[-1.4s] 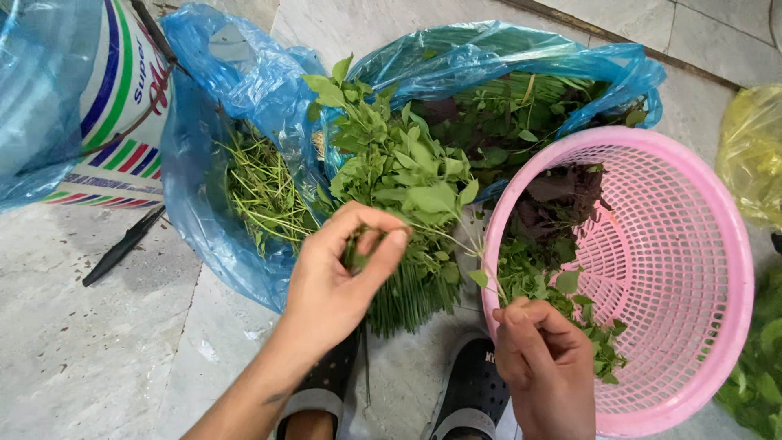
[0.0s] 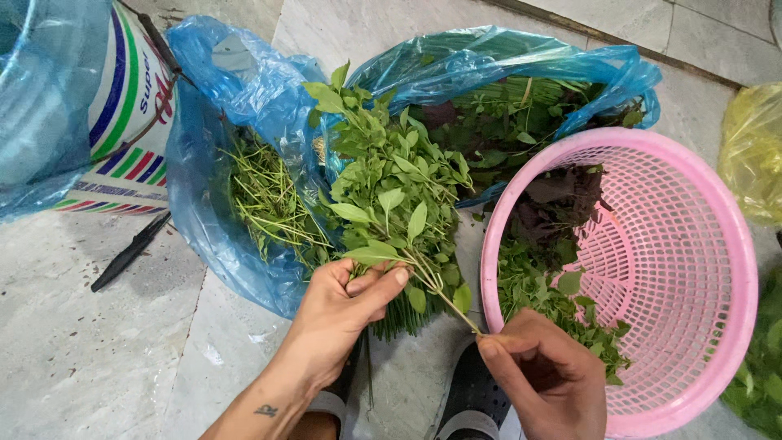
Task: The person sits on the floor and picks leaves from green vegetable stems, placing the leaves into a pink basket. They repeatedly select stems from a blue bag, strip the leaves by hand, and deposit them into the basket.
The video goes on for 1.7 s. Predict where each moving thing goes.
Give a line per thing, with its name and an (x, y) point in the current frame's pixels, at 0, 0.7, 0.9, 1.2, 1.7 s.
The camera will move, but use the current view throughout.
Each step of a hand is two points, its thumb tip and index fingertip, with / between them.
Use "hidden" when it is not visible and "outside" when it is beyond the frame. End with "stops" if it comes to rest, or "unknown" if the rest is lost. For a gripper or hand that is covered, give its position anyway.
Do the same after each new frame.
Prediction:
leafy green herb sprig: (415, 257) (465, 243) (466, 239) (461, 240) (440, 249)
small handful of green leaves: (360, 269) (345, 249) (356, 254) (371, 260) (393, 269)
left hand: (404, 273)/(404, 267) (359, 252)/(375, 258) (403, 262)/(413, 255) (440, 273)/(441, 261) (431, 272)/(433, 259)
right hand: (484, 342)/(485, 351) (550, 343)/(545, 357) (549, 337)/(554, 362) (542, 337)/(543, 357) (533, 340)/(537, 363)

